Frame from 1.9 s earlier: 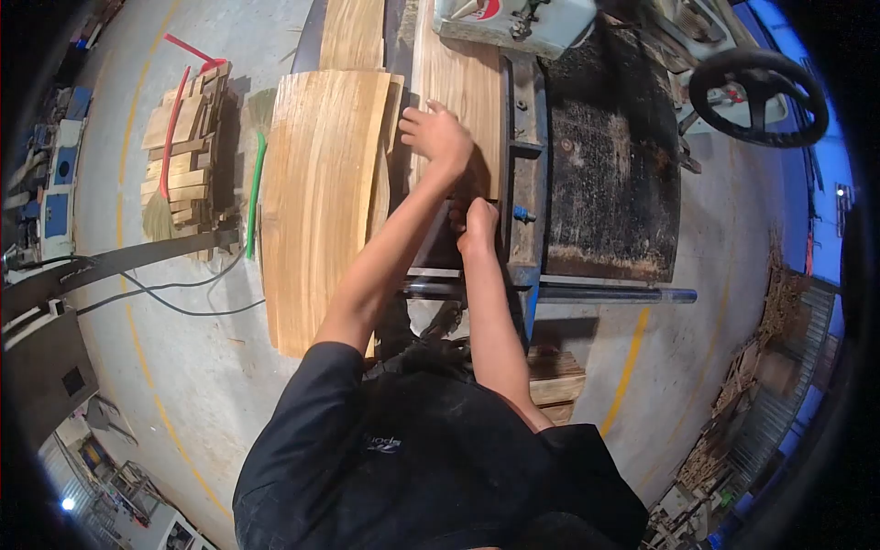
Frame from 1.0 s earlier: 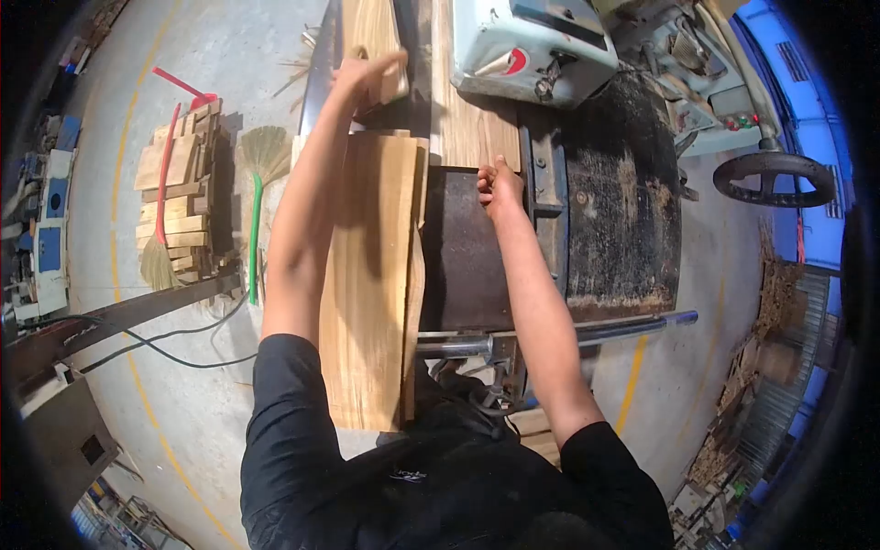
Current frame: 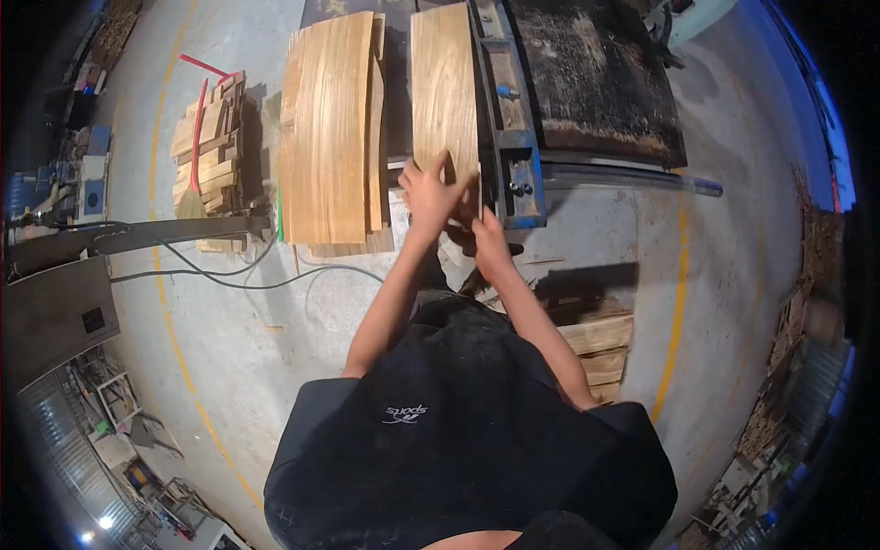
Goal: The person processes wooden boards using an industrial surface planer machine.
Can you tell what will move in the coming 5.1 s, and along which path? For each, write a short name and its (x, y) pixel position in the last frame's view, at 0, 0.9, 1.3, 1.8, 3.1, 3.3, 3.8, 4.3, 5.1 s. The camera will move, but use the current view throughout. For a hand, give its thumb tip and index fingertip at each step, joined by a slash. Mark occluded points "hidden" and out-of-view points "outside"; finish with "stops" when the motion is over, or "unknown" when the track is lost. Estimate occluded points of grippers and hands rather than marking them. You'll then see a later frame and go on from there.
narrow light wooden board: (445, 94) (443, 65) (440, 54) (440, 47) (433, 7) (432, 3) outside hidden hidden
golden striped wooden board: (326, 126) (326, 126) (326, 126) (326, 126) (326, 126) (326, 126) (337, 126) (390, 120) (448, 91)
left hand: (473, 179)/(442, 150) (471, 125)/(448, 108) (469, 112)/(444, 95) (469, 95)/(443, 80) (342, 29)/(326, 19) (313, 70)/(292, 57) (306, 140)/(283, 137) (375, 169)/(350, 150) (437, 143)/(412, 123)
right hand: (469, 211)/(460, 202) (476, 161)/(459, 177) (472, 145)/(458, 164) (472, 129)/(456, 147) (455, 33)/(447, 40) (453, 23)/(446, 29) (435, 8)/(435, 11) (433, 172)/(427, 179) (476, 192)/(458, 199)

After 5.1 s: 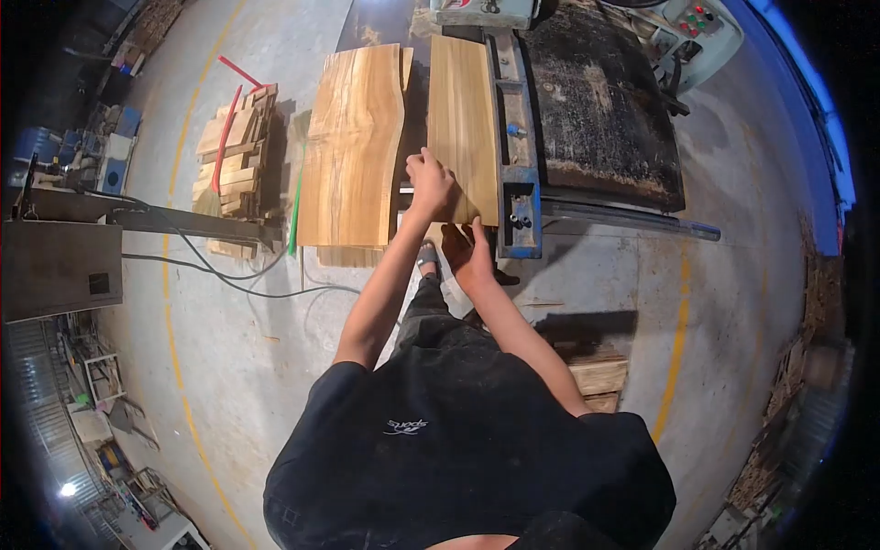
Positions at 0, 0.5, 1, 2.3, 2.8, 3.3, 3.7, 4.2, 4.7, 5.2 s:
golden striped wooden board: (463, 126) (464, 109) (465, 76) (463, 45) hidden hidden hidden hidden hidden hidden
wide wavy-edged wooden board: (352, 142) (352, 142) (352, 142) (367, 144) (376, 152) (402, 176) (453, 115) (457, 117) (449, 115) (433, 114)
wooden board with golden and pale faces: hidden hidden hidden hidden (330, 133) (330, 133) (330, 133) (330, 133) (347, 121) (336, 165)
left hand: (448, 173)/(427, 152) (457, 138)/(424, 127) (456, 78)/(426, 73) (319, 165)/(305, 156) (351, 190)/(333, 179) (371, 219)/(355, 211) (474, 137)/(464, 112) (344, 165)/(315, 162) (323, 189)/(322, 200) (315, 213)/(315, 224)
right hand: (478, 220)/(461, 226) (475, 194)/(463, 203) (470, 128)/(463, 132) (464, 47)/(457, 56) (423, 167)/(428, 164) (450, 229)/(450, 216) (489, 229)/(468, 218) (479, 191)/(486, 185) (460, 182)/(462, 184) (393, 189)/(407, 163)

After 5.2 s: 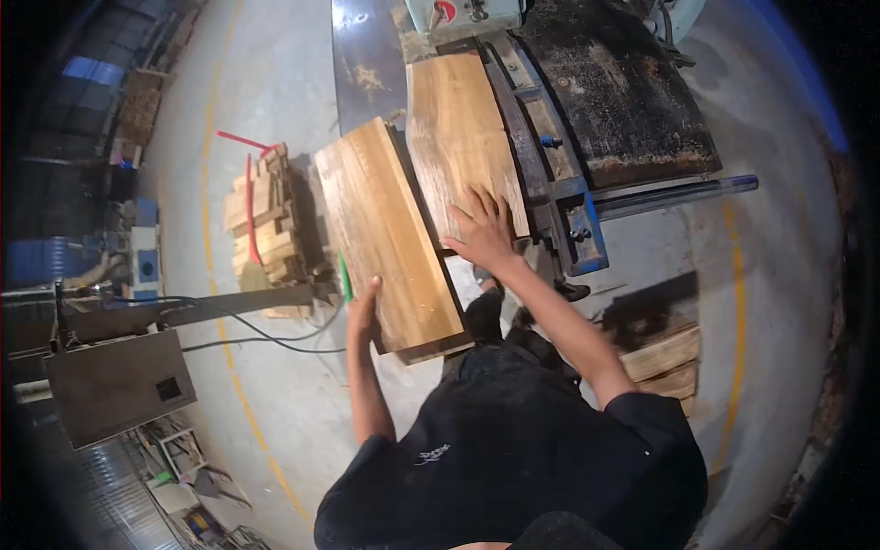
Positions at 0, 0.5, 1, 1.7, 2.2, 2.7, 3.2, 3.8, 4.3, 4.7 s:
wide wavy-edged wooden board: (461, 144) (458, 120) (438, 96) (444, 113) (440, 89) (440, 78) (425, 64) (418, 63) (368, 63) (368, 63)
wooden board with golden and pale faces: (388, 234) (383, 229) (384, 218) (374, 193) (374, 193) (374, 193) (374, 193) (374, 193) (382, 209) (439, 211)
left hand: (375, 279)/(376, 286) (374, 274)/(372, 280) (370, 267)/(367, 272) (489, 183)/(457, 160) (490, 163)/(462, 145) (486, 145)/(456, 128) (465, 102)/(443, 95) (357, 246)/(336, 241) (370, 258)/(356, 252) (427, 276)/(408, 261)
right hand: (450, 239)/(457, 209) (466, 192)/(472, 164) (458, 169)/(467, 139) (510, 217)/(511, 228) (515, 188)/(506, 209) (510, 170)/(499, 189) (492, 123)/(483, 140) (484, 85)/(479, 95) (435, 177)/(438, 193) (483, 280)/(496, 252)

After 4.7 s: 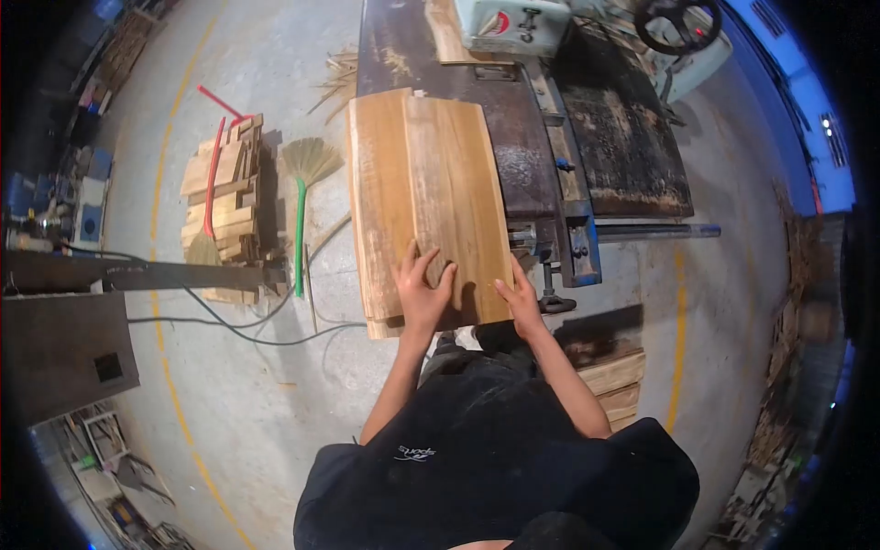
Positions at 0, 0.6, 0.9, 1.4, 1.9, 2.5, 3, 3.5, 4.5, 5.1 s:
wooden board with golden and pale faces: (458, 206) (528, 188) (528, 203) (519, 170) (520, 148) (504, 90) (483, 65) (466, 61) (512, 52) hidden
brown wooden board with pale edge: (381, 199) (381, 199) (381, 199) (381, 199) (381, 199) (381, 199) (381, 199) (395, 196) (495, 190) (496, 176)
left hand: (451, 266)/(433, 248) (530, 227)/(503, 204) (485, 231)/(464, 208) (508, 212)/(465, 185) (516, 187)/(472, 165) (499, 114)/(469, 102) (413, 111)/(395, 100) (382, 218)/(362, 210) (497, 208)/(492, 198) (522, 217)/(489, 179)
right hand: (498, 280)/(508, 254) (555, 297)/(546, 279) (543, 295)/(542, 279) (535, 269)/(519, 285) (537, 241)/(524, 258) (521, 161)/(509, 174) (513, 121)/(501, 132) (496, 100)/(488, 106) (553, 287)/(537, 290) (531, 265)/(515, 281)

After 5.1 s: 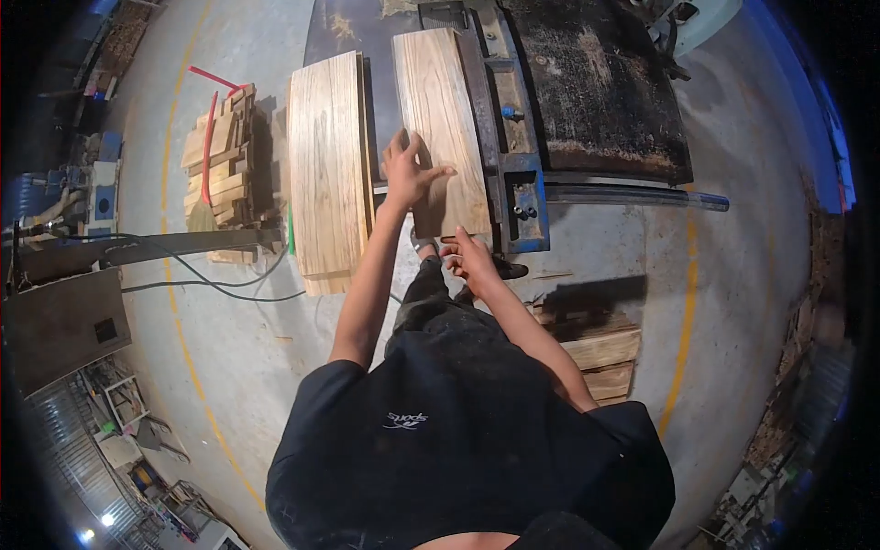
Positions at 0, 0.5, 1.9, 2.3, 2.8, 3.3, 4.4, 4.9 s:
brown wooden board with pale edge: (439, 131) (449, 106) (436, 133) (452, 114) (440, 53) (426, 30) (400, 6) hidden
whitish grained wooden board: (327, 162) (327, 162) (327, 162) (327, 162) (327, 162) (327, 162) (346, 154) (343, 163)
left hand: (452, 174)/(416, 135) (458, 149)/(426, 112) (411, 176)/(397, 158) (451, 169)/(421, 143) (440, 86)/(416, 66) (397, 48)/(386, 40) (331, 198)/(312, 187) (326, 212)/(315, 204)
right hand: (461, 226)/(445, 243) (463, 199)/(448, 216) (442, 248)/(441, 258) (465, 214)/(456, 232) (454, 120)/(442, 133) (446, 72)/(436, 81) (382, 195)/(391, 204) (431, 227)/(444, 195)

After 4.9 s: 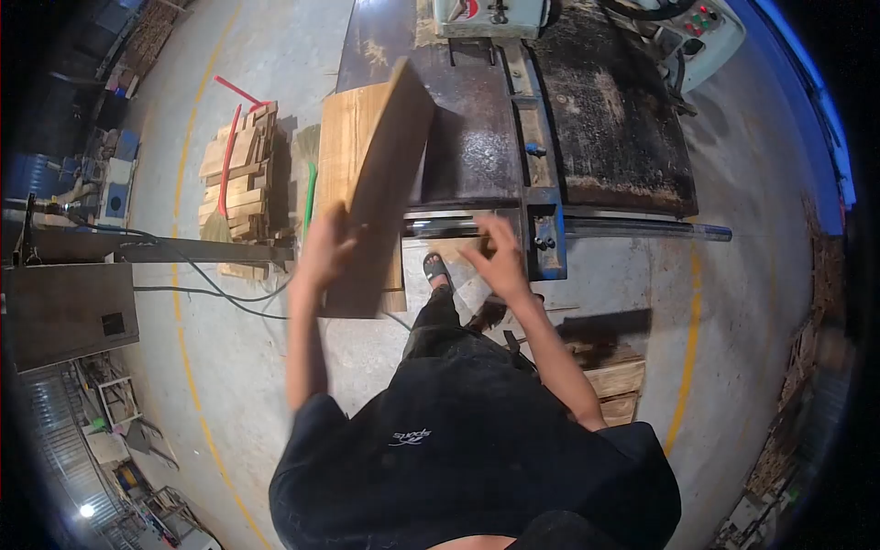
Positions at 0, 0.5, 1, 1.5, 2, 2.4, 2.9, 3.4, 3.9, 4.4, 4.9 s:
whitish grained wooden board: (378, 186) (364, 121) (453, 176) (478, 147) (471, 103) (461, 62) (446, 58) (443, 49) (431, 37) hidden hidden
orange-toned wooden board: (344, 144) (344, 144) (344, 144) (344, 144) (344, 144) (344, 144) (344, 144) (356, 171) (368, 146) (466, 176) (479, 158)
left hand: (363, 230)/(352, 221) (311, 74)/(339, 39) (469, 238)/(445, 203) (495, 191)/(470, 165) (492, 142)/(467, 121) (484, 93)/(460, 79) (385, 95)/(370, 85) (327, 239)/(319, 235) (380, 232)/(372, 210) (433, 285)/(442, 230) (453, 267)/(458, 216)
right hand: (462, 251)/(475, 222) (437, 181)/(455, 157) (482, 237)/(485, 246) (505, 243)/(485, 251) (497, 190)/(480, 204) (490, 135)/(476, 148) (485, 103)/(472, 115) (481, 76)/(470, 87) (427, 217)/(426, 217) (482, 260)/(481, 251) (506, 242)/(496, 243)

